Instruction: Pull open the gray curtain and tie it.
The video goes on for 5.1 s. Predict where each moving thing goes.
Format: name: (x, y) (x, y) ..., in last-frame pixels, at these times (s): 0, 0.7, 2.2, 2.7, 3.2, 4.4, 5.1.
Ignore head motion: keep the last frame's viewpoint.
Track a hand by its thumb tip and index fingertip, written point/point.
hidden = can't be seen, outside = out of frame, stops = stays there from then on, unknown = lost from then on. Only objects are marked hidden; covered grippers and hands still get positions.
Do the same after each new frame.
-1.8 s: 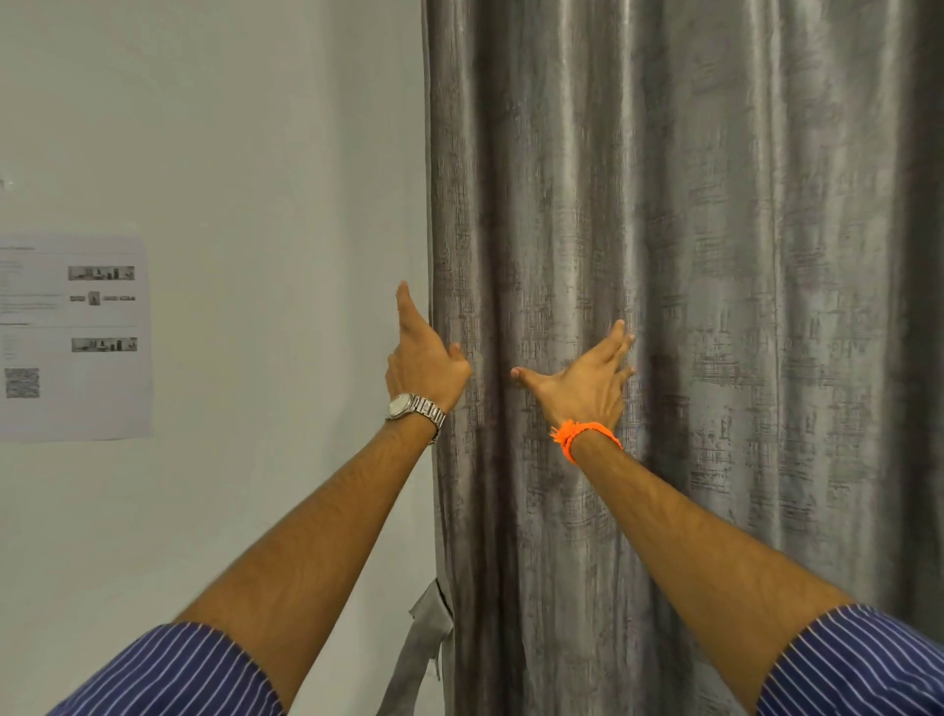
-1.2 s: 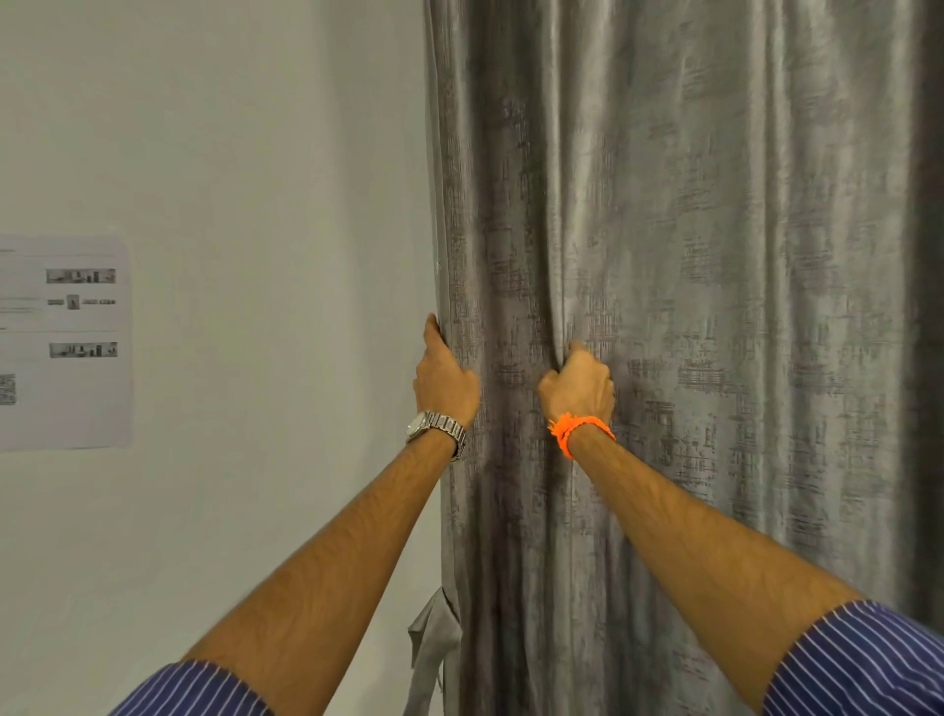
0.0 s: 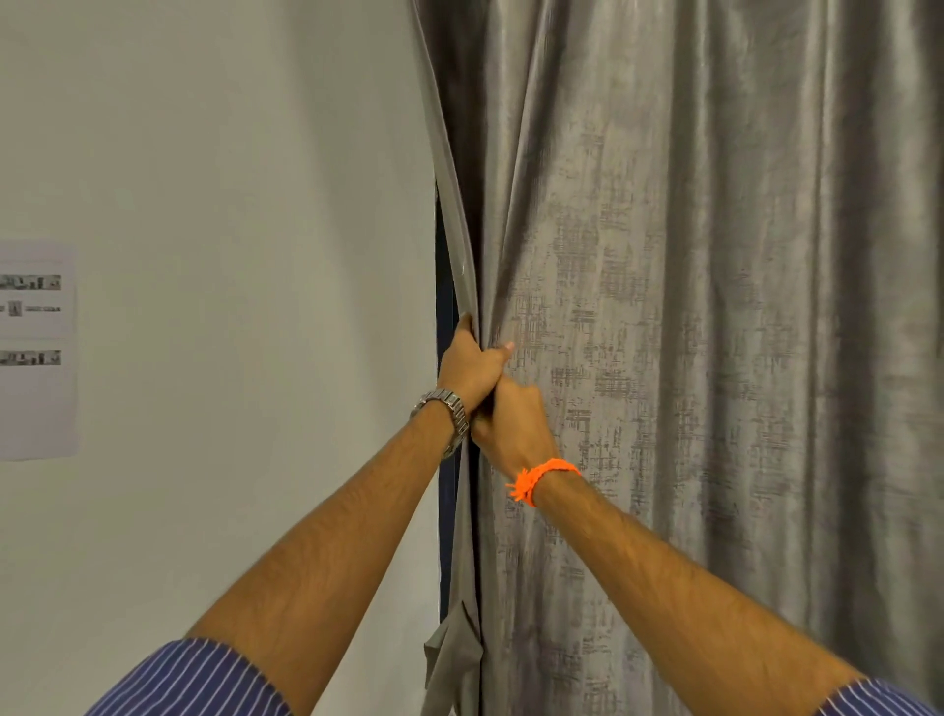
gray curtain: (686, 354) (672, 355) (675, 320) (711, 303) (715, 297) (713, 187) (663, 174)
left hand: (509, 343)/(476, 317) (500, 341)/(488, 329) (503, 358)/(498, 325) (570, 317)/(570, 335) (589, 322)/(574, 336) (552, 343)/(564, 334) (523, 322)/(527, 325)
right hand: (484, 405)/(477, 393) (483, 287)/(507, 293) (554, 374)/(562, 378) (556, 374)/(559, 382) (562, 373)/(571, 357) (593, 167)/(632, 140) (476, 142)/(477, 143)

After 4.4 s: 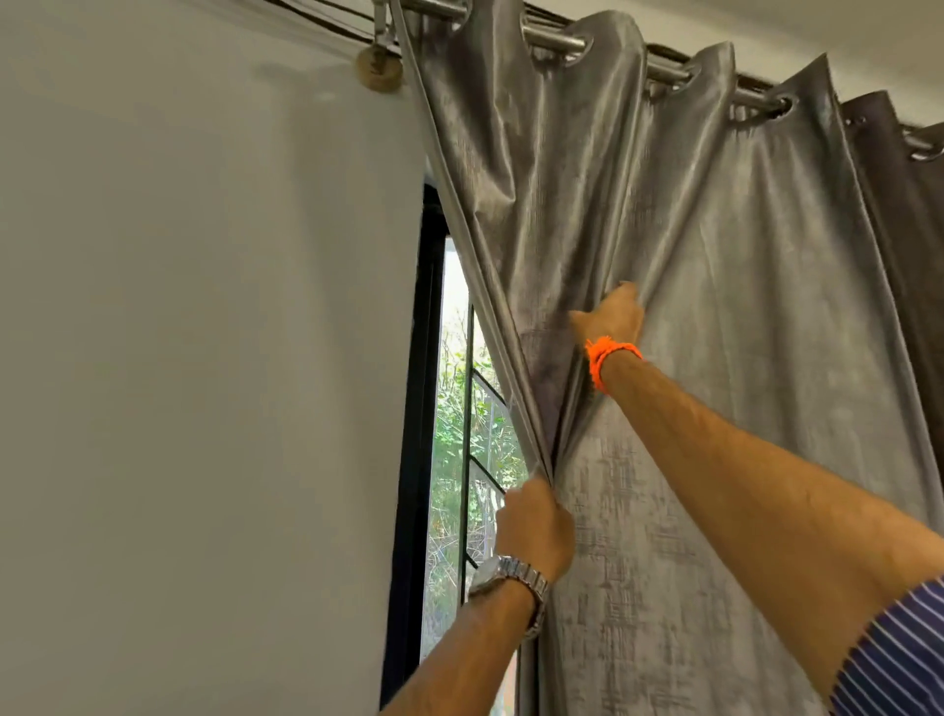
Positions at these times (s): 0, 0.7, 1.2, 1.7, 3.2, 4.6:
gray curtain: (686, 340) (618, 325) (533, 321) (574, 358) (626, 459) (630, 381)
left hand: (537, 502)/(549, 490) (504, 474)/(507, 476) (427, 458)/(434, 461) (421, 510)/(416, 485) (510, 542)/(509, 538) (543, 573)/(539, 572)
right hand: (577, 315)/(613, 294) (461, 282)/(462, 282) (365, 273)/(363, 261) (441, 305)/(445, 267) (542, 576)/(656, 535) (591, 454)/(587, 440)

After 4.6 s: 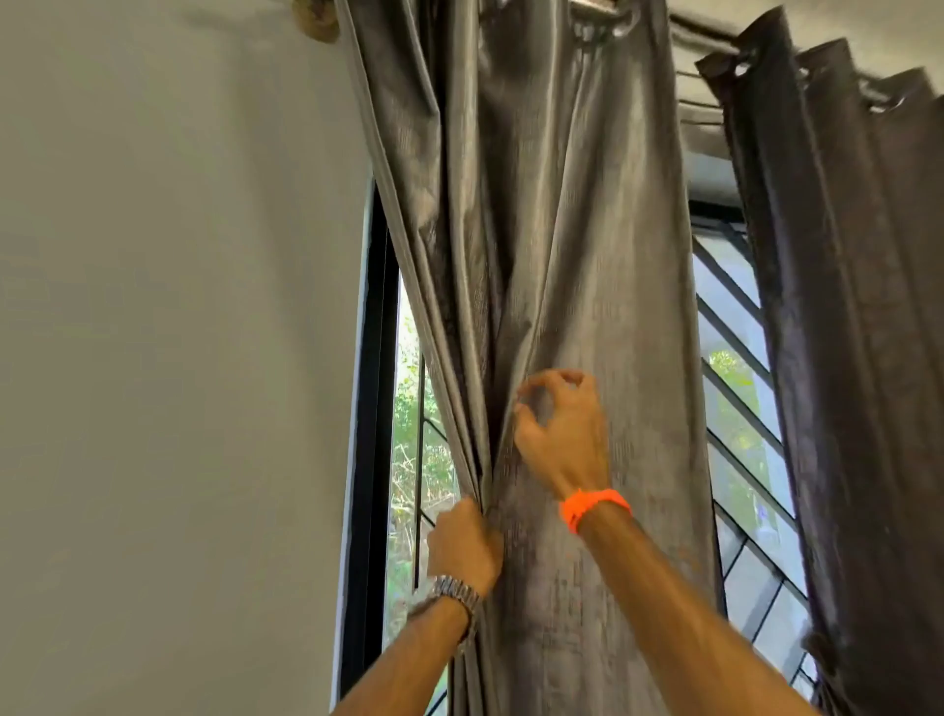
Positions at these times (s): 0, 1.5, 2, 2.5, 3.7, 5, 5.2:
gray curtain: (568, 340) (428, 260) (479, 469) (503, 429) (474, 520) (447, 643) (444, 646)
left hand: (482, 522)/(480, 521) (400, 496)/(407, 496) (411, 533)/(419, 542) (439, 533)/(436, 526) (446, 550)/(441, 552) outside outside
right hand: (523, 409)/(520, 396) (348, 264)/(344, 269) (460, 377)/(447, 341) (448, 478)/(440, 457) (490, 620)/(482, 591) outside outside

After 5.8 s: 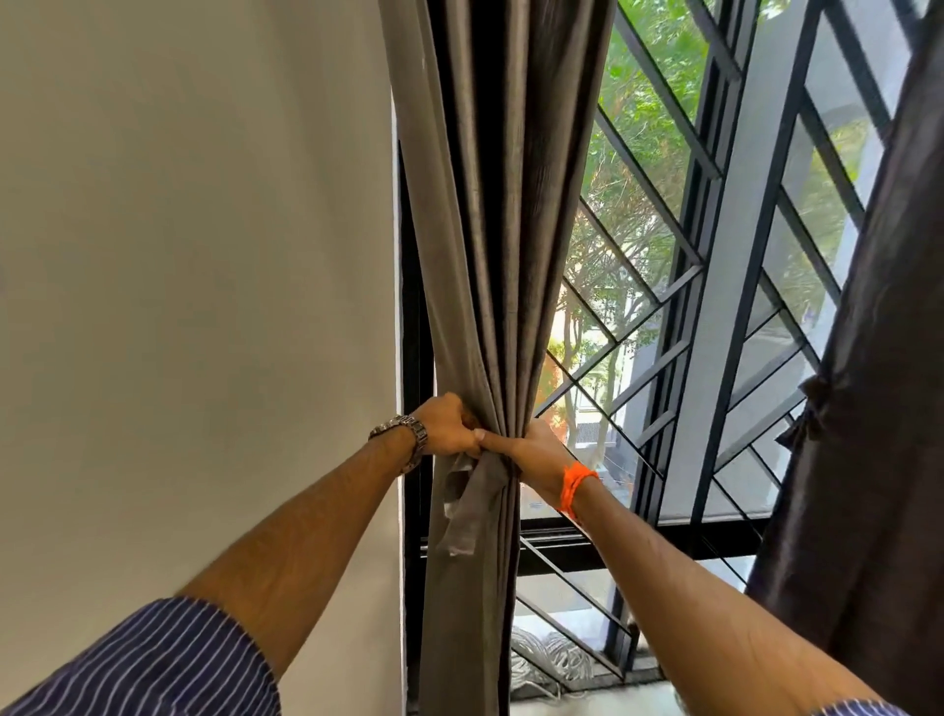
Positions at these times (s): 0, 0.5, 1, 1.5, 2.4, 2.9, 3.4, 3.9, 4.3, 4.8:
gray curtain: (494, 354) (489, 348) (461, 345) (458, 336) (494, 338) (484, 348) (477, 335) (468, 327) (474, 323) (458, 313)
gray fabric tieback: (476, 495) (476, 457) (466, 452) (467, 461) (490, 430) (502, 432) (491, 443) (480, 423) (466, 404) (453, 376)
left hand: (482, 451)/(474, 449) (488, 454)/(469, 438) (422, 424)/(413, 411) (442, 400)/(457, 404) (465, 429)/(469, 428) (492, 416)/(467, 425) (485, 414)/(488, 422) (472, 417)/(466, 413) (462, 395)/(457, 405) (461, 415)/(469, 413)
right hand: (477, 439)/(477, 426) (488, 461)/(485, 437) (500, 469)/(482, 463) (503, 462)/(489, 472) (494, 420)/(509, 439) (491, 428)/(506, 432) (508, 438)/(491, 426) (488, 420)/(485, 418) (471, 406)/(456, 379) (455, 383)/(463, 377)

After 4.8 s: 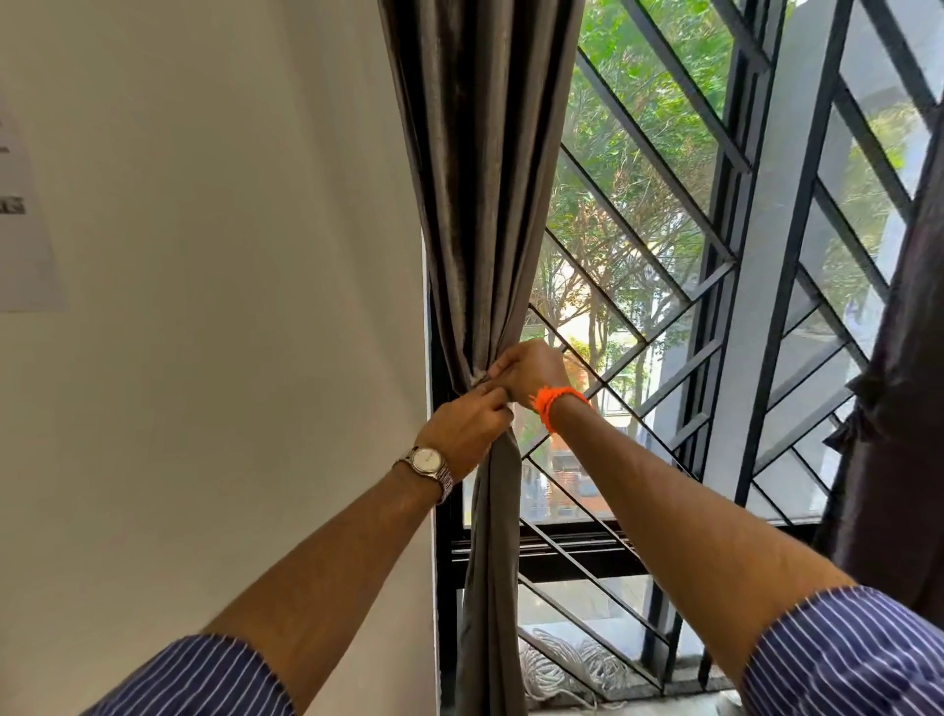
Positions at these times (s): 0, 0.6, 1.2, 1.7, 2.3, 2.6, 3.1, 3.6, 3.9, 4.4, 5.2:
gray curtain: (487, 317) (468, 312) (478, 326) (477, 318) (488, 324) (482, 321) (483, 320) (483, 321) (481, 322) (484, 330) (484, 330)
gray fabric tieback: (482, 379) (481, 373) (513, 406) (516, 415) (528, 419) (511, 426) (499, 389) (488, 400) (492, 400) (495, 416) (479, 413)
left hand: (492, 418)/(499, 416) (480, 426)/(489, 413) (503, 425)/(502, 421) (505, 425)/(517, 409) (515, 412)/(505, 400) (505, 396)/(507, 423) (497, 422)/(509, 441) (481, 426)/(482, 408) (481, 421)/(481, 408) (492, 401)/(486, 406) (472, 399)/(479, 406)
right hand: (485, 387)/(492, 381) (484, 377)/(484, 377) (528, 425)/(509, 405) (505, 426)/(514, 414) (554, 437)/(537, 400) (506, 432)/(504, 425) (507, 393)/(504, 385) (496, 406)/(512, 387) (503, 408)/(493, 403) (491, 431)/(501, 428) (491, 415)/(489, 418)

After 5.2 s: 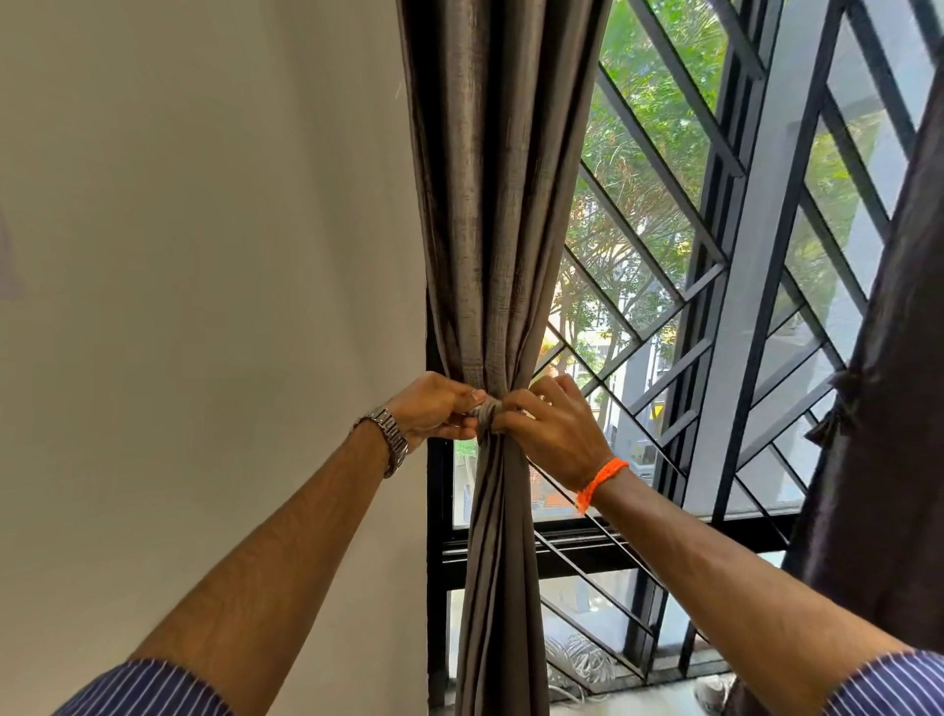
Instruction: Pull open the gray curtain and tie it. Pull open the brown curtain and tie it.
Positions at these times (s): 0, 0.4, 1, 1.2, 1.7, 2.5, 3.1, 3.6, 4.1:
gray fabric tieback: (488, 412) (479, 414) (486, 416) (494, 415) (496, 413) (515, 423) (515, 423) hidden hidden
brown curtain: (885, 428) (885, 428) (885, 428) (885, 428) (885, 428) (885, 428) (885, 428) (885, 428) outside
left hand: (482, 398)/(488, 405) (469, 392)/(470, 397) (436, 400)/(442, 403) (444, 397)/(448, 400) (457, 387)/(453, 394) (626, 397)/(644, 343) (872, 377)/(877, 316) outside outside
right hand: (503, 414)/(501, 417) (505, 427)/(503, 427) (529, 427)/(539, 426) (529, 425)/(539, 423) (523, 403)/(533, 404) (661, 379)/(669, 352) (892, 383)/(889, 343) outside outside

